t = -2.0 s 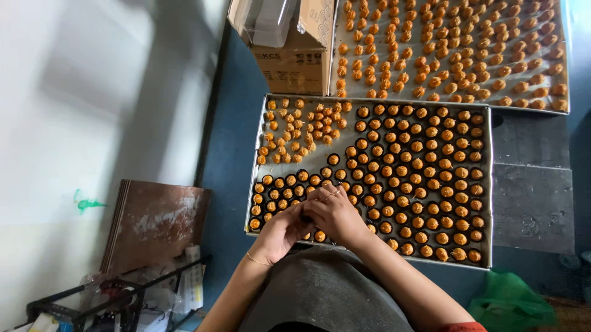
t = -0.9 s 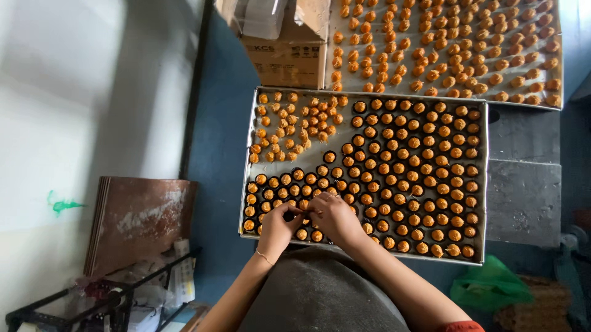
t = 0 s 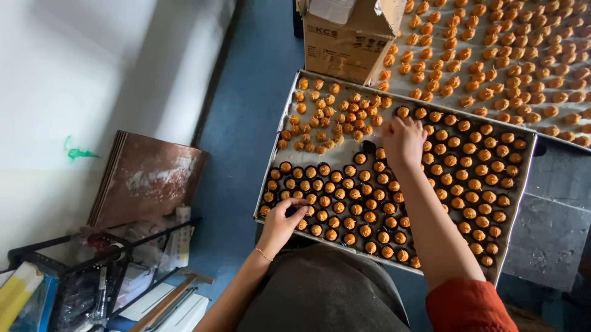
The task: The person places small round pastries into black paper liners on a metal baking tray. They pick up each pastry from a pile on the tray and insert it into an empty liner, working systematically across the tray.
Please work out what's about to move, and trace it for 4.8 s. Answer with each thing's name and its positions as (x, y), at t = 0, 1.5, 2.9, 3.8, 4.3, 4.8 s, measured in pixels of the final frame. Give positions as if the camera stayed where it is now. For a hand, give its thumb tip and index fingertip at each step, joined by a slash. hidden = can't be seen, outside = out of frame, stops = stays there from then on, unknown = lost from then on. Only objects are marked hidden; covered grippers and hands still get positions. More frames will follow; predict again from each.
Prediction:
stack of black paper liners: (292, 211) (317, 206) (335, 218) (337, 217) stops
left hand: (308, 209)/(308, 204) (320, 201)/(328, 198) (329, 211)/(340, 207) (332, 222)/(344, 213) (338, 214)/(346, 206) (342, 217)/(350, 202)
right hand: (385, 132)/(388, 131) (339, 204)/(335, 197) (338, 224)/(339, 221) (333, 223)/(336, 219) (337, 219)/(336, 209) (342, 216)/(340, 213)

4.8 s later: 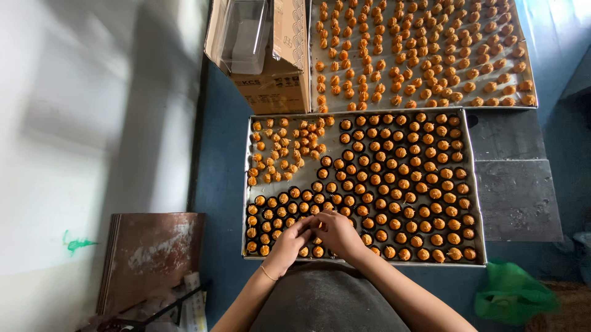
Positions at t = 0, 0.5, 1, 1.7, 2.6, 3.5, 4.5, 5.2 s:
stack of black paper liners: (310, 228) (304, 226) (301, 226) (289, 231) (273, 236) (281, 237) (304, 230) (303, 230)
black paper liner: hidden hidden (311, 220) (299, 225) (332, 151) stops
round golden pastry: (321, 148) (321, 148) (321, 148) (321, 148) (321, 148) (333, 150) stops
left hand: (311, 230)/(316, 215) (306, 223)/(308, 214) (302, 221)/(305, 217) (296, 227)/(298, 226) (285, 225)/(287, 223) (290, 230)/(295, 228) (302, 226)/(309, 216) (302, 231)/(311, 221)
right hand: (314, 230)/(312, 228) (313, 220)/(313, 213) (311, 215)/(311, 214) (299, 225)/(303, 224) (330, 152)/(329, 141) (336, 156)/(335, 147) (306, 235)/(307, 232) (307, 239)/(306, 234)

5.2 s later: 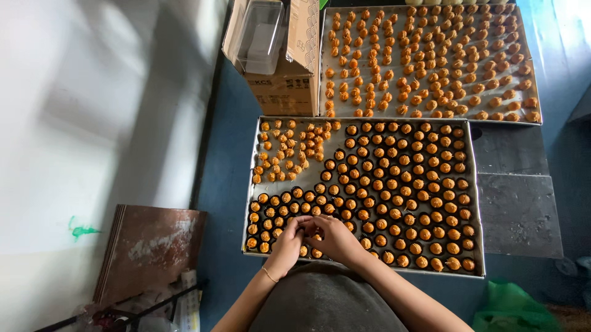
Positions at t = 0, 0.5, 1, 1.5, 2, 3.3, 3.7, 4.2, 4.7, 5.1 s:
stack of black paper liners: (305, 228) (309, 229) (306, 228) (298, 222) (289, 218) (286, 218) (303, 220) stops
black paper liner: hidden hidden hidden (311, 215) (339, 140) stops
round golden pastry: (336, 125) (336, 125) (336, 125) (336, 125) (336, 125) (338, 140) stops
left hand: (303, 228)/(313, 220) (307, 232)/(317, 221) (303, 220)/(314, 215) (310, 221)/(313, 212) (302, 213)/(304, 210) (284, 204)/(298, 203) (298, 208)/(314, 207) (307, 216)/(309, 210) (305, 221)/(306, 206) (306, 228)/(306, 212)
right hand: (308, 237)/(307, 232) (311, 237)/(310, 234) (310, 224)/(308, 220) (316, 213)/(311, 212) (347, 135)/(342, 134) (334, 143)/(345, 134) (300, 226)/(293, 215) (305, 221)/(304, 212) (310, 225)/(311, 210) (313, 222)/(308, 214)

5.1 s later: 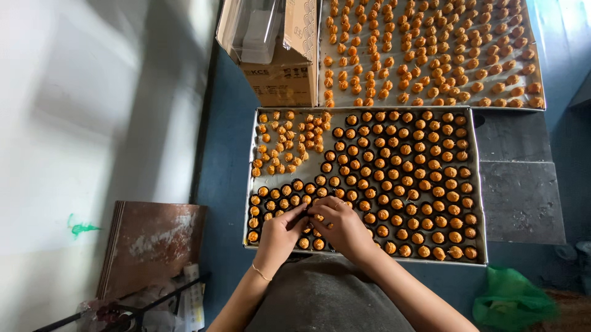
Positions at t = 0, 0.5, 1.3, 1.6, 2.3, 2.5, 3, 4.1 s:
stack of black paper liners: (304, 217) (305, 217) (290, 210) (289, 204) (287, 204) (286, 204) (287, 204) (298, 217)
black paper liner: hidden (313, 212) (345, 143) (339, 121) stops
left hand: (307, 221)/(306, 205) (301, 213)/(306, 210) (291, 201)/(296, 201) (285, 199)/(290, 196) (284, 199)/(288, 195) (283, 198)/(288, 194) (284, 199)/(289, 195) (304, 213)/(309, 210)
right hand: (313, 215)/(308, 206) (316, 206)/(315, 202) (352, 138)/(347, 143) (347, 117)/(346, 116) (321, 116)/(334, 123) (322, 114)/(333, 125) (335, 112)/(343, 122) (348, 133)/(345, 129)

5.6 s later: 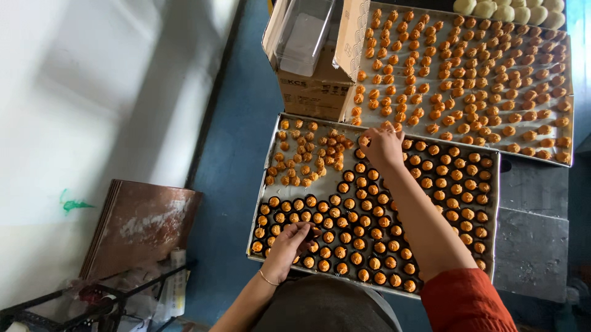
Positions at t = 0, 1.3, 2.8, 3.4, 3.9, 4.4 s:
stack of black paper liners: (307, 235) (332, 248) (318, 245) (250, 230) (244, 240) (252, 239)
black paper liner: hidden hidden (329, 242) (283, 191) (271, 190) (271, 190)
left hand: (307, 227)/(314, 225) (336, 248)/(340, 242) (323, 248)/(323, 236) (252, 229)/(253, 222) (243, 237)/(245, 231) (248, 232)/(254, 228)
right hand: (361, 143)/(365, 136) (339, 258)/(339, 251) (331, 236)/(331, 232) (284, 190)/(290, 186) (287, 179)/(287, 178) (290, 188)/(289, 176)

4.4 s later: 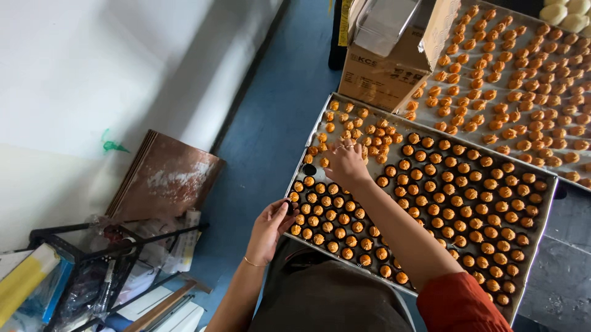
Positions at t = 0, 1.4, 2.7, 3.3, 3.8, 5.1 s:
stack of black paper liners: (287, 211) (333, 221) (346, 223) (334, 217) (312, 211) (296, 210)
black paper liner: hidden hidden hidden (340, 217) (338, 182) (323, 174)
round golden pastry: (324, 162) (309, 169) stops
left hand: (286, 204)/(289, 201) (335, 214)/(341, 207) (352, 221)/(353, 214) (341, 211)/(340, 208) (316, 205)/(315, 204) (299, 204)/(300, 203)
right hand: (327, 171)/(329, 158) (342, 223)/(342, 217) (350, 220)/(354, 220) (341, 214)/(344, 211) (340, 178)/(343, 174) (327, 160)/(340, 155)

